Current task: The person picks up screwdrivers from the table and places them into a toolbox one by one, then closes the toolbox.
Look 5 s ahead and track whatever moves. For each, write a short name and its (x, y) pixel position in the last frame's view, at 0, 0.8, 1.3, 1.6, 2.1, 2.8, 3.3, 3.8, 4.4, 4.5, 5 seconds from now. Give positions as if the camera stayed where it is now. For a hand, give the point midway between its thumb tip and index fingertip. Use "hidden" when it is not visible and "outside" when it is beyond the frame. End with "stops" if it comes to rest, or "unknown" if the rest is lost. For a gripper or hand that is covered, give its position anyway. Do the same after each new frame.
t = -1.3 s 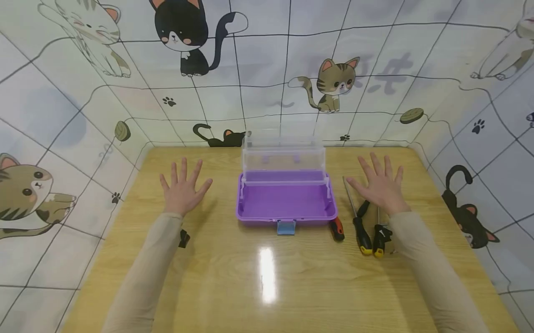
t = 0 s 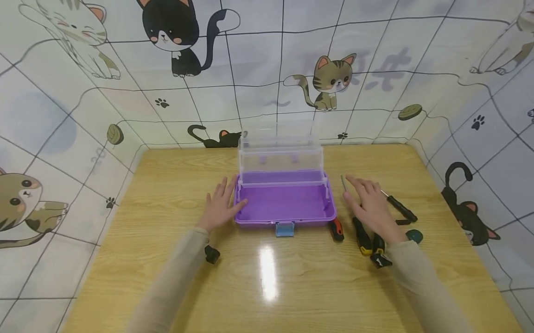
red-handled screwdriver: (335, 223) (335, 223) (335, 223) (336, 222) (338, 219) (345, 192) (343, 184) (340, 185) (323, 186) (321, 187) (312, 189)
left hand: (244, 187) (250, 197) stops
right hand: (349, 186) (348, 200) (340, 214) (336, 216) (335, 215) (355, 201) (354, 192) (352, 191) (334, 191) (333, 191) (326, 193)

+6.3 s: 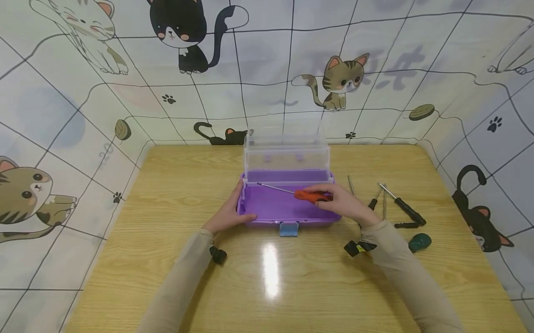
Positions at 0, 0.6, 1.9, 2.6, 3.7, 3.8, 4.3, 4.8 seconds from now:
red-handled screwdriver: (300, 194) (294, 202) (294, 217) (293, 207) stops
right hand: (315, 198) (308, 203) (306, 208) (322, 204) (353, 207) (354, 208) (365, 207) (374, 209)

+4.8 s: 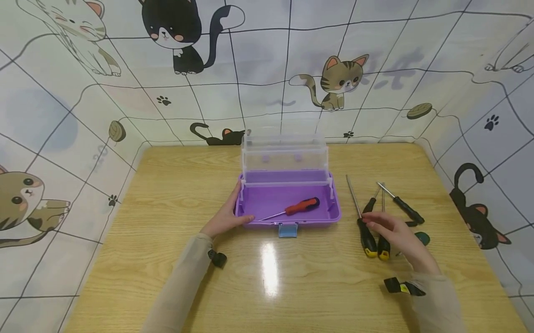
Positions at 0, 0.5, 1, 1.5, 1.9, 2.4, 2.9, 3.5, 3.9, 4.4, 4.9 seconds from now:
long black and yellow screwdriver: (361, 223) (361, 223) (361, 225) (353, 221) (350, 219) (351, 215) (352, 214) (360, 211) (366, 207) (369, 204) (371, 204)
right hand: (370, 219) (371, 223) (367, 228) (359, 228) (357, 228) (361, 222) (360, 219) (368, 216) (375, 212) (378, 209) (379, 210)

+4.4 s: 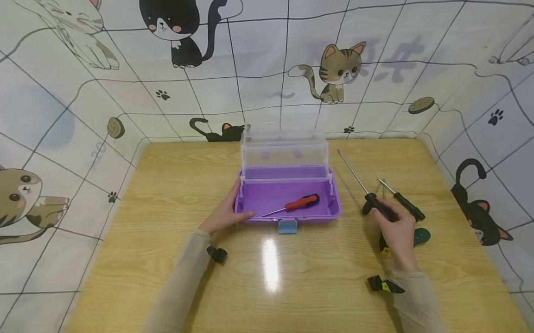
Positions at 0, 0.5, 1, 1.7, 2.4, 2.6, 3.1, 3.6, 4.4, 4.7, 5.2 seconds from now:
long black and yellow screwdriver: (370, 198) (371, 198) (370, 198) (357, 197) (340, 202) (335, 204) (323, 206) (312, 200) (303, 209) (301, 209) (300, 212)
right hand: (379, 203) (380, 203) (379, 204) (368, 203) (350, 207) (346, 208) (335, 208) (324, 203) (313, 210) stops

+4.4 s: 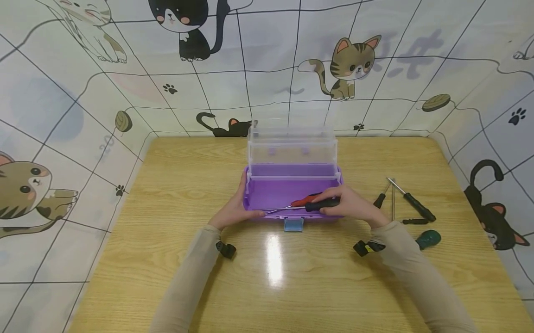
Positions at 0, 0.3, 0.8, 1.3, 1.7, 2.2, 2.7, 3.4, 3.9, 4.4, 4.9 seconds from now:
right hand: (320, 208) (318, 209) (318, 206) (324, 201) (328, 200) (338, 198) (347, 197) (360, 201) (368, 205) (380, 211) (392, 219)

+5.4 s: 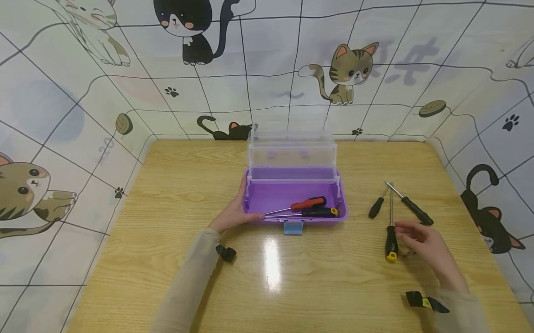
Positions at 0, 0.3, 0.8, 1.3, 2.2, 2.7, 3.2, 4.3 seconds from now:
black and yellow screwdriver: (391, 230) (391, 230) (391, 230) (393, 222) (395, 210) (400, 200) (400, 192) (401, 182)
right hand: (400, 228) (402, 231) (401, 227) (394, 229) (400, 214) (404, 204) (406, 197) (409, 188)

